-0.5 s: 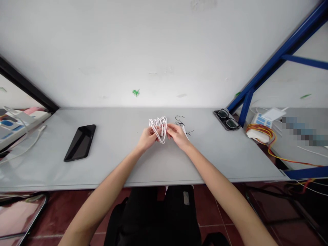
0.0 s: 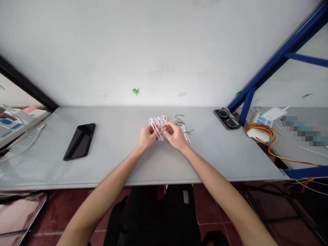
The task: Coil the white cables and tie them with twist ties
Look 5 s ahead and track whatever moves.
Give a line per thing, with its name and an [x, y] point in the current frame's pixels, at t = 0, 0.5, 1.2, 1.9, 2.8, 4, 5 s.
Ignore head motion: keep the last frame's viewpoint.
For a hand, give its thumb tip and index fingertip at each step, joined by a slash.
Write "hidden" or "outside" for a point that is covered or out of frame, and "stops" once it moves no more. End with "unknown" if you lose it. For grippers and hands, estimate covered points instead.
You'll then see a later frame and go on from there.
white cable: [158, 132] [161, 132] [162, 128] [166, 122] [164, 120] [163, 119] [160, 116]
left hand: [161, 127]/[161, 132] [164, 128]/[164, 131] [160, 130]/[161, 132] [153, 120]/[154, 127] [140, 120]/[139, 121] [127, 116]/[127, 119] [113, 112]/[114, 115]
right hand: [162, 129]/[163, 129] [164, 129]/[165, 128] [167, 127]/[168, 129] [185, 113]/[183, 120] [190, 112]/[189, 115] [200, 109]/[196, 116] [211, 106]/[207, 114]

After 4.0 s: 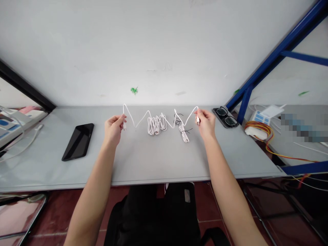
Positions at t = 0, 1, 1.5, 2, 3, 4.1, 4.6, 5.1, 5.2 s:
white cable: [161, 118] [159, 115] [161, 118] [163, 128] [165, 135] [162, 138] [162, 138] [164, 135] [163, 129]
left hand: [125, 115]/[125, 119] [111, 112]/[112, 115] [121, 113]/[117, 111] [140, 116]/[139, 117] [155, 125]/[153, 129] [155, 125]/[153, 133] [155, 125]/[153, 132] [155, 125]/[157, 124] [153, 125]/[156, 121]
right hand: [198, 107]/[195, 114] [210, 105]/[205, 112] [203, 107]/[201, 112] [184, 115]/[181, 115] [178, 117]/[181, 121] [177, 118]/[182, 123] [177, 118]/[182, 122] [182, 117]/[182, 117] [180, 119]/[180, 114]

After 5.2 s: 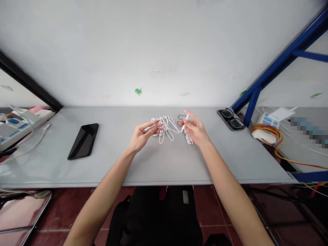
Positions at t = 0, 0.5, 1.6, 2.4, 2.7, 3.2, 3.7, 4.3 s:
left hand: [157, 126]/[160, 122] [156, 129]/[157, 120] [150, 120]/[148, 130] [157, 132]/[155, 132] [150, 131]/[150, 135] [162, 131]/[156, 138] [167, 139]/[165, 125] [172, 140]/[176, 132]
right hand: [184, 120]/[184, 116] [181, 120]/[184, 126] [175, 135]/[179, 136] [181, 121]/[182, 117] [171, 131]/[177, 127] [173, 126]/[178, 131] [164, 130]/[170, 118] [174, 123]/[169, 128]

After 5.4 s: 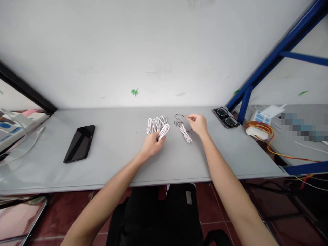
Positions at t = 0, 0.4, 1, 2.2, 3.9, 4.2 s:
black twist tie: [179, 116] [179, 117] [182, 108] [166, 133] [162, 132] [163, 131]
left hand: [164, 137]/[157, 141] [163, 137]/[157, 141] [163, 137]/[157, 140] [158, 123]/[157, 136] [161, 125]/[158, 135] [161, 126]/[159, 135]
right hand: [187, 118]/[186, 119] [183, 123]/[181, 124] [185, 116]/[184, 118] [163, 135]/[162, 123] [162, 133]/[163, 135] [164, 131]/[164, 136]

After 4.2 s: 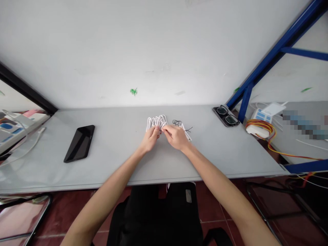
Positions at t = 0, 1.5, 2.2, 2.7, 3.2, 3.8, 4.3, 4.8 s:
white cable: [160, 128] [161, 126] [162, 126] [159, 129] [165, 130] [159, 133] [163, 128] [163, 134]
black twist tie: [160, 130] [164, 130] [164, 129] [161, 129] [161, 131] [160, 132] [164, 132] [168, 132]
left hand: [160, 125]/[158, 134] [161, 127]/[161, 134] [163, 128]/[161, 135] [158, 123]/[157, 136] [165, 132]/[161, 135] [159, 125]/[159, 139] [164, 132]/[161, 136] [163, 129]/[162, 141]
right hand: [163, 130]/[163, 135] [164, 128]/[166, 134] [165, 128]/[166, 133] [163, 131]/[162, 129] [165, 132]/[166, 135] [163, 133]/[165, 137] [165, 129]/[166, 136] [163, 129]/[164, 126]

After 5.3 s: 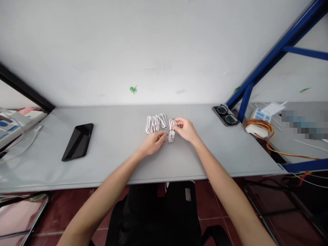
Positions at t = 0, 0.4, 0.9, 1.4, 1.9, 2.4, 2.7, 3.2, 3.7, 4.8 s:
white cable: [171, 131] [176, 132] [177, 134] hidden hidden hidden hidden [177, 137] stops
white cable: [163, 121] [163, 121] [163, 121] [163, 118] [165, 120] [165, 120] [163, 118] [166, 120] [169, 115] [184, 102]
left hand: [166, 135]/[169, 138] [163, 136]/[166, 136] [160, 134]/[163, 133] [159, 134]/[163, 134] [160, 134]/[163, 134] [160, 134]/[162, 134] [159, 133]/[162, 134] [159, 133]/[162, 134] [160, 133]/[163, 132] [165, 137]/[166, 131]
right hand: [172, 126]/[173, 122] [175, 127]/[174, 123] [174, 123]/[172, 120] [167, 129]/[162, 125] [165, 128]/[165, 128] [168, 127]/[166, 127] [169, 125]/[166, 125] [173, 123]/[167, 125] [175, 119]/[167, 119] [183, 112]/[186, 110]

